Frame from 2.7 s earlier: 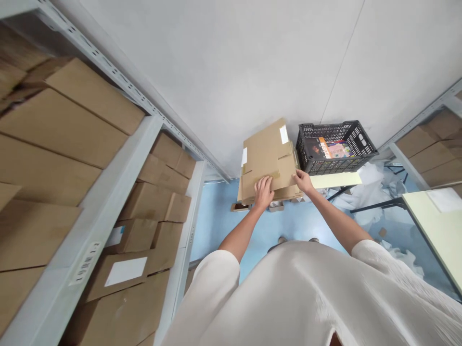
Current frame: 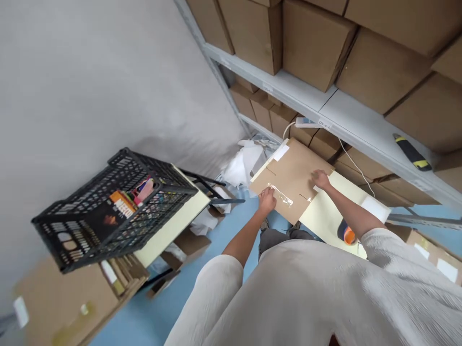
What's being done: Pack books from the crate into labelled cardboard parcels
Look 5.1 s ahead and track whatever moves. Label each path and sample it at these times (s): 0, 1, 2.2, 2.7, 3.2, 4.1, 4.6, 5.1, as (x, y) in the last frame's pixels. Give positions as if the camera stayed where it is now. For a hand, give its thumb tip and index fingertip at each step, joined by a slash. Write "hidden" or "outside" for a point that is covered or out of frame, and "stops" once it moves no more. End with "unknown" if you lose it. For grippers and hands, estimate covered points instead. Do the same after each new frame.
brown cardboard box with white labels: (290, 180) (288, 179) (296, 187) (297, 187) (295, 185) (329, 194) (327, 196) (323, 194)
left hand: (272, 198)/(276, 191) (274, 201)/(267, 200) (273, 175)/(277, 168) (275, 172)/(277, 163) (273, 165)/(272, 157) (299, 161)/(302, 154) (304, 157)/(306, 154) (296, 169)/(298, 156)
right hand: (313, 178)/(312, 173) (311, 170)/(314, 163) (314, 214)/(323, 214) unknown

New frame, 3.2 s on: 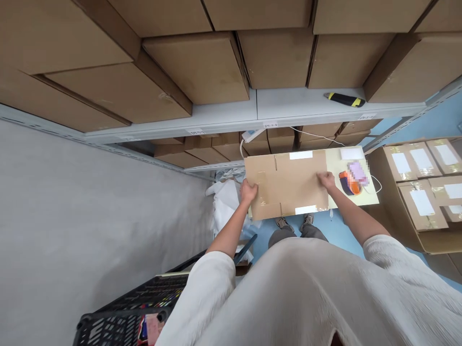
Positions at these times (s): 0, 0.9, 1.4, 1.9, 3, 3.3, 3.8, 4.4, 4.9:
brown cardboard box with white labels: (287, 184) (319, 170) (320, 173) (316, 174) (313, 174) (312, 173) (309, 174) (312, 175) (312, 183)
left hand: (255, 184)/(249, 178) (277, 166)/(273, 158) (279, 160)/(277, 156) (280, 173)/(272, 162) (289, 168)/(277, 154) (292, 167)/(281, 145) (292, 174)/(288, 165) (302, 179)/(296, 165) (303, 183)/(296, 171)

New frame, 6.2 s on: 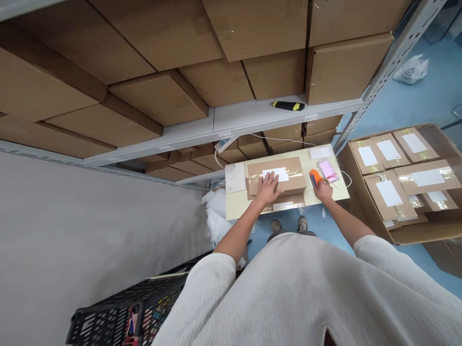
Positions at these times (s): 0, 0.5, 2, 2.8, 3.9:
orange and blue tape dispenser: (317, 180) (315, 169) (281, 168) (270, 171) (267, 172)
left hand: (282, 191)/(279, 175) (281, 190)/(279, 176) (268, 167)/(266, 165) (258, 171)/(249, 165) unknown
right hand: (313, 185)/(316, 185) (319, 173)/(319, 173) (287, 177)/(290, 168) (280, 178)/(282, 168) (277, 178)/(282, 169)

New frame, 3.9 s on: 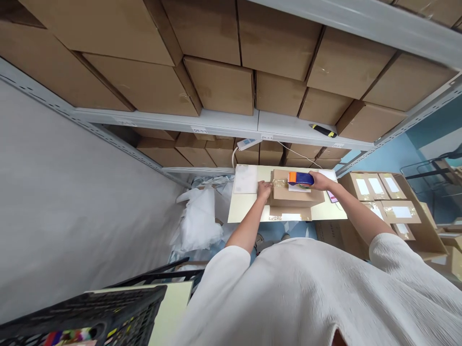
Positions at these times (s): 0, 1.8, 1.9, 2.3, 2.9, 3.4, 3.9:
orange and blue tape dispenser: (301, 179) hidden hidden (332, 186) (333, 189) (324, 198) (327, 206)

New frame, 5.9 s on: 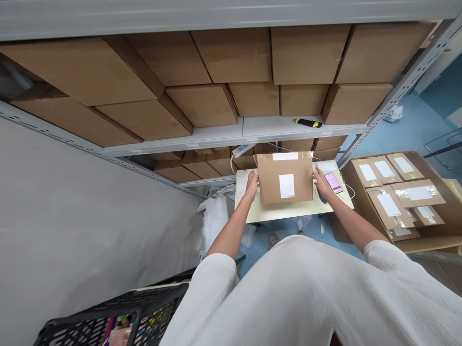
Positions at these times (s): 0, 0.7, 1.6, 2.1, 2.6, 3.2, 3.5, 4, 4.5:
brown cardboard box with white labels: (285, 178) (285, 178) (287, 184) (289, 185) (291, 185) (291, 185) (289, 184) stops
book wrapped in white foam: (243, 183) (243, 183) (243, 183) (243, 183) (243, 183) (246, 182) (246, 184) (234, 157) (291, 178)
left hand: (254, 170)/(255, 169) (262, 176)/(263, 169) (273, 201)/(265, 182) (236, 184)/(237, 180) unknown

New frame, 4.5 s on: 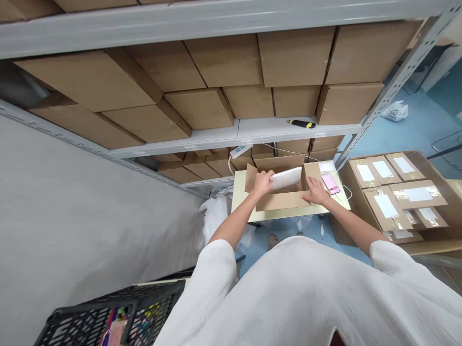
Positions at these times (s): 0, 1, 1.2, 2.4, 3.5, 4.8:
orange and blue tape dispenser: (319, 198) (319, 198) (319, 198) (319, 198) (320, 191) (292, 171)
left hand: (272, 181)/(276, 178) (270, 199)/(265, 181) (268, 191)/(265, 183) (268, 186)/(274, 177) (269, 190)/(275, 179) (268, 184)/(274, 178)
right hand: (301, 197)/(305, 176) (299, 176)/(298, 170) (299, 174)/(297, 175) (297, 185)/(295, 177) (321, 196)/(322, 195) (295, 181)/(293, 171)

